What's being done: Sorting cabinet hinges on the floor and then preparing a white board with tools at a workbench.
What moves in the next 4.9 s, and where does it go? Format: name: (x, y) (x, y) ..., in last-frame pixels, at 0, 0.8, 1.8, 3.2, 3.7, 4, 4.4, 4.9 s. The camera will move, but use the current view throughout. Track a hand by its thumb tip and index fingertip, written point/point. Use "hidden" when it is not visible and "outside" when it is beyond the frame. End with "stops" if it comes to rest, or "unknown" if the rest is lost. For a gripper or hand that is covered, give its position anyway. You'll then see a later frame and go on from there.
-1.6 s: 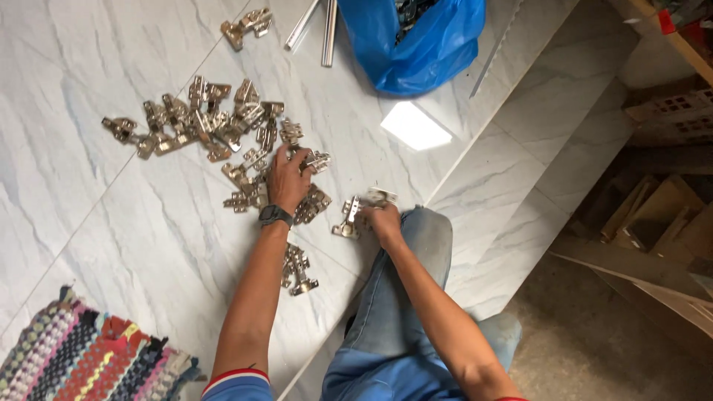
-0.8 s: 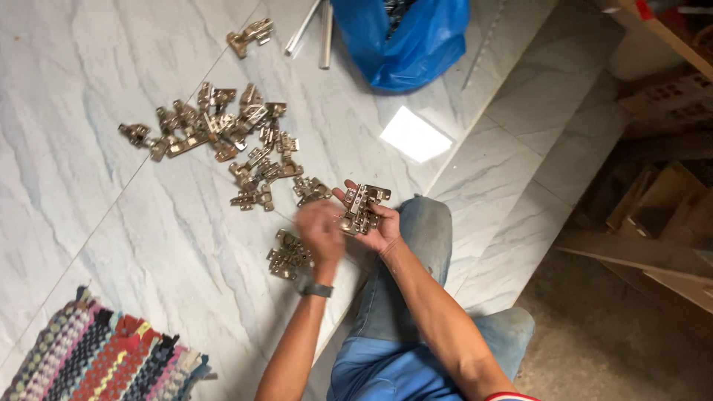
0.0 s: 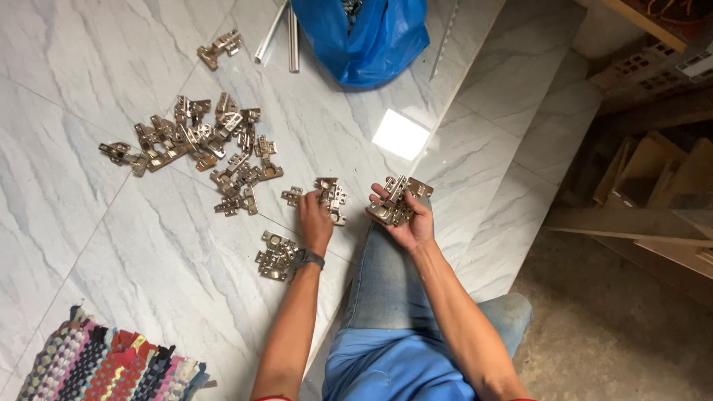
bunch of metal cabinet hinges: (398, 200) (399, 212) (567, 251) outside outside outside outside outside
left hand: (325, 204)/(320, 192) (367, 209)/(354, 182) (549, 258)/(560, 221) outside outside unknown
right hand: (408, 193)/(388, 184) (412, 204)/(394, 200) (587, 262)/(570, 212) outside outside outside outside outside

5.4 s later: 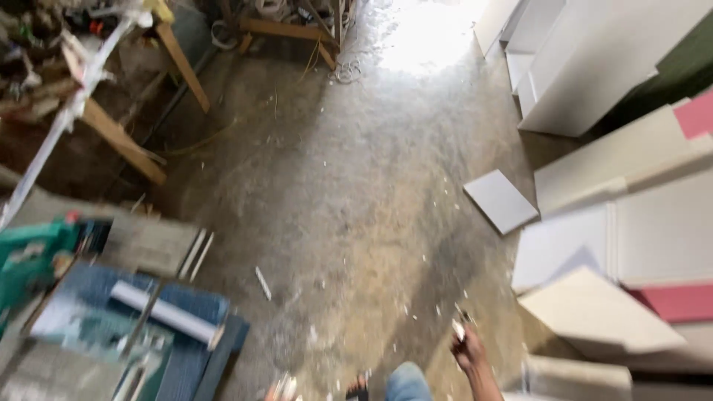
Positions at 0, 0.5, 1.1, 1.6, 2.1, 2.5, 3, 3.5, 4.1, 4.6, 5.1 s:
bunch of metal cabinet hinges: (287, 389) (354, 192) (357, 102) outside outside stops
single metal cabinet hinge: (461, 324) (470, 178) outside outside outside outside outside outside outside stops
left hand: (307, 360)/(285, 350) (361, 185)/(348, 182) (363, 92)/(351, 94) outside outside outside outside outside outside stops
right hand: (465, 323)/(458, 328) (470, 182)/(468, 184) (415, 1)/(413, 6) outside outside outside outside outside outside outside outside

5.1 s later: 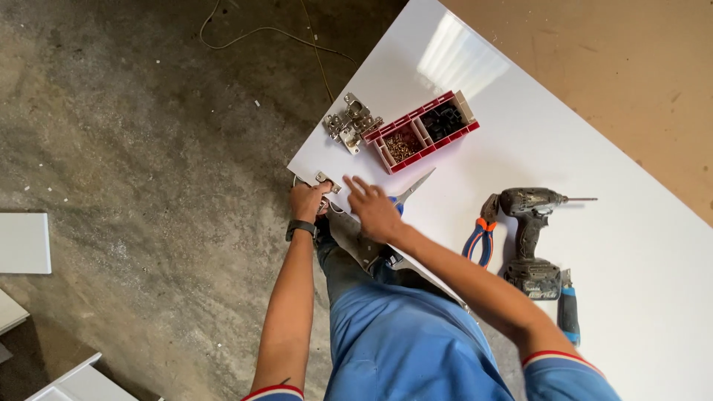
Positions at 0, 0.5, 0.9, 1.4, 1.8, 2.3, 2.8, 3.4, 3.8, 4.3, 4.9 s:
black cordless drill: (529, 234) (529, 234) (529, 234) (529, 234) (529, 234) (530, 233) (537, 264) (379, 240) (363, 226) (363, 219) (361, 218)
right hand: (366, 211)/(355, 198) (367, 213)/(362, 204) (612, 220)/(598, 219) (605, 195)/(591, 194) (602, 197)/(585, 194) (535, 218)/(576, 209) (528, 263)/(590, 223) (377, 238)/(376, 209) (356, 219)/(360, 201) stops

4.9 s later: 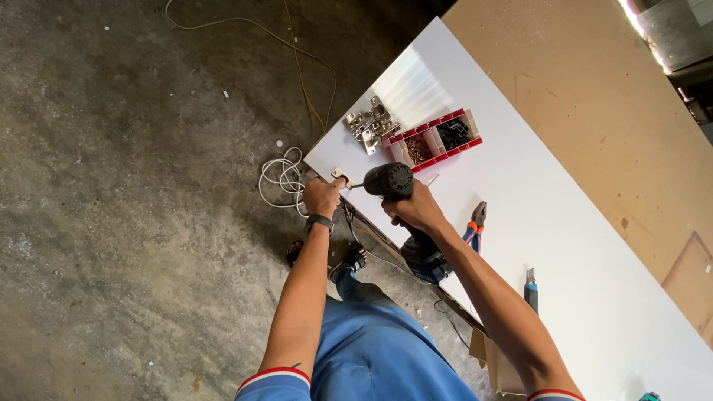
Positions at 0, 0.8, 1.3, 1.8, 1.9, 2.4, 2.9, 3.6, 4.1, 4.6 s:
black cordless drill: (405, 212) (398, 208) (398, 204) (396, 205) (396, 204) (397, 205) (398, 206) (417, 210) (550, 260) (543, 263)
left hand: (343, 179)/(335, 192) (341, 182)/(336, 192) (342, 180)/(338, 191) (341, 182)/(337, 193) (341, 181)/(337, 192) (342, 182)/(338, 193) (344, 180)/(339, 190) (336, 172)/(324, 182) (406, 148)/(404, 154) (403, 148)/(401, 157)
right hand: (387, 209)/(387, 194) (383, 212)/(379, 186) (382, 211)/(372, 169) (383, 211)/(369, 169) (382, 212)/(368, 169) (382, 214)/(369, 169) (381, 214)/(369, 170) (405, 219)/(394, 166) (538, 259)/(549, 226) (531, 266)/(545, 224)

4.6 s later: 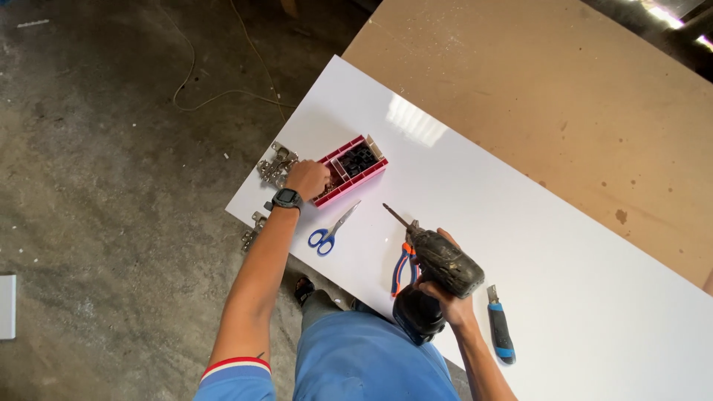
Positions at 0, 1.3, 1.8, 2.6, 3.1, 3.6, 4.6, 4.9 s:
black cordless drill: (435, 278) (281, 292) (287, 240) (268, 227) (266, 226) (264, 226) (270, 224) (275, 215)
left hand: (321, 178)/(318, 186) (234, 237)/(251, 241) (263, 235)/(271, 227) (249, 219)/(265, 224) (265, 227)/(267, 231) stops
right hand: (420, 284)/(440, 234) (267, 303)/(274, 248) (273, 243)/(276, 223) (256, 234)/(258, 202) (255, 234)/(246, 201) (255, 233)/(242, 198) (259, 233)/(250, 193) (263, 231)/(251, 192)

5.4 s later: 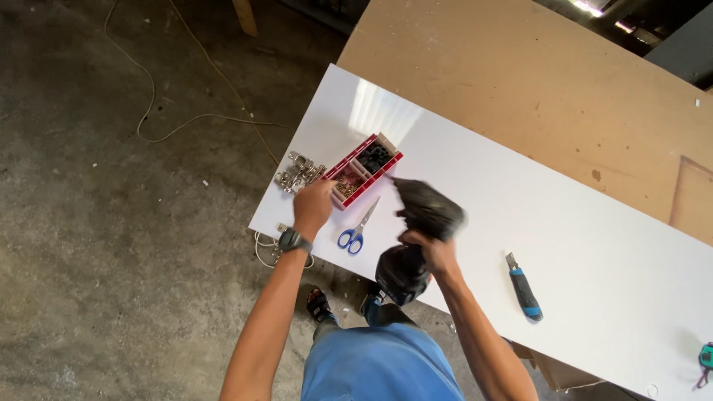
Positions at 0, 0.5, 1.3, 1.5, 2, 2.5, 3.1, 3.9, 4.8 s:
black cordless drill: (420, 233) (498, 268) (442, 256) (435, 257) (423, 271) (482, 243) stops
blue-handled scissors: (356, 231) (356, 231) (356, 231) (356, 231) (356, 231) (356, 231) (356, 231) (360, 241) (495, 351)
left hand: (327, 193)/(332, 185) (339, 187)/(339, 189) (354, 174)/(360, 172) (357, 188)/(365, 188) (363, 184)/(373, 187) (338, 187)/(342, 176) (387, 241)/(381, 226) (367, 258)/(355, 245) (488, 367)/(479, 348)
right hand: (406, 239)/(405, 217) (490, 268)/(496, 241) (436, 265)/(445, 212) (427, 268)/(435, 214) (413, 273)/(438, 226) (467, 241)/(491, 200) (473, 236)/(501, 212) outside/(551, 396) (476, 332)/(469, 331)

